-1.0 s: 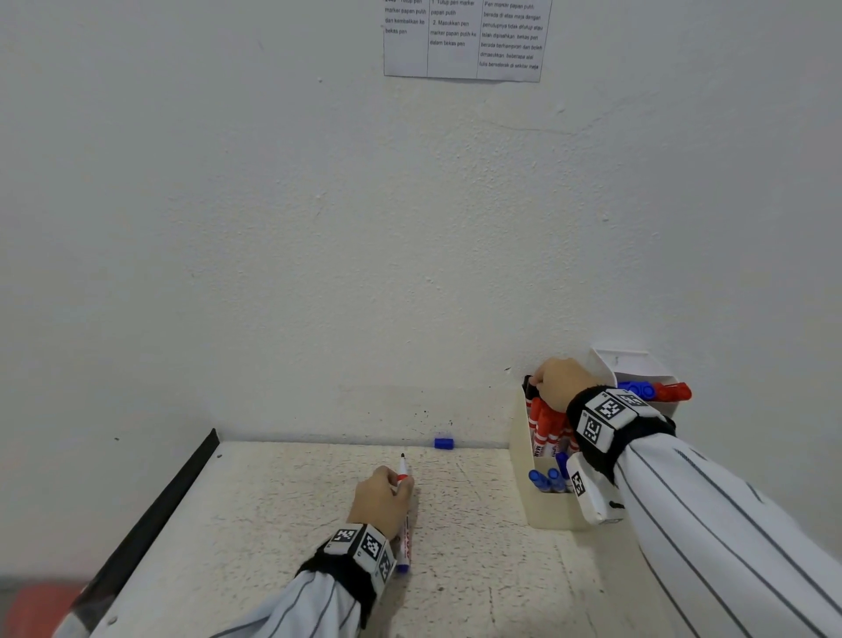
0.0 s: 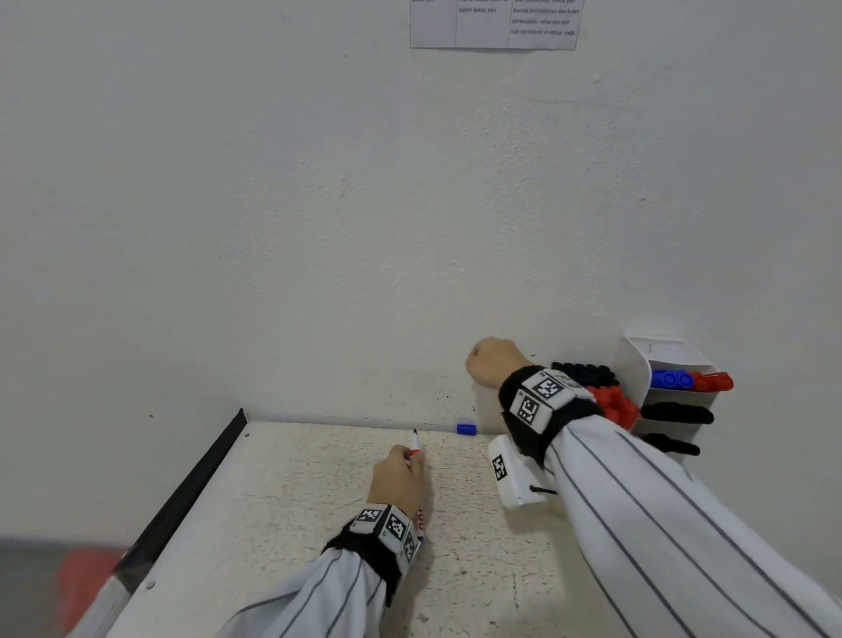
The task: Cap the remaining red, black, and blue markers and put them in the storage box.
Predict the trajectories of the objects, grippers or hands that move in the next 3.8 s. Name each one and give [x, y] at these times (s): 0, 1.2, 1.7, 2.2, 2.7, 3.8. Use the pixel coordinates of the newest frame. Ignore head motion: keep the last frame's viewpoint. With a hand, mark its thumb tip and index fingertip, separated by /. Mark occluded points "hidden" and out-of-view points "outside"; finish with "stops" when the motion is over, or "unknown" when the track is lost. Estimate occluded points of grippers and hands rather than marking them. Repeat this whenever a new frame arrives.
blue whiteboard marker with white barrel: [418, 484] [421, 449] [435, 458] [478, 439] [530, 464] hidden
blue marker cap: [466, 429] [441, 420] [452, 441] [485, 431] [560, 398] hidden
left hand: [416, 444]/[412, 452] [417, 442]/[418, 443] [436, 455]/[443, 447] [477, 426]/[491, 451] [528, 403]/[565, 435] [601, 470]/[592, 428]
right hand: [473, 356]/[476, 362] [445, 414]/[443, 405] [459, 430]/[447, 429] [474, 397]/[488, 434] [534, 378]/[542, 404] [619, 487]/[602, 445]

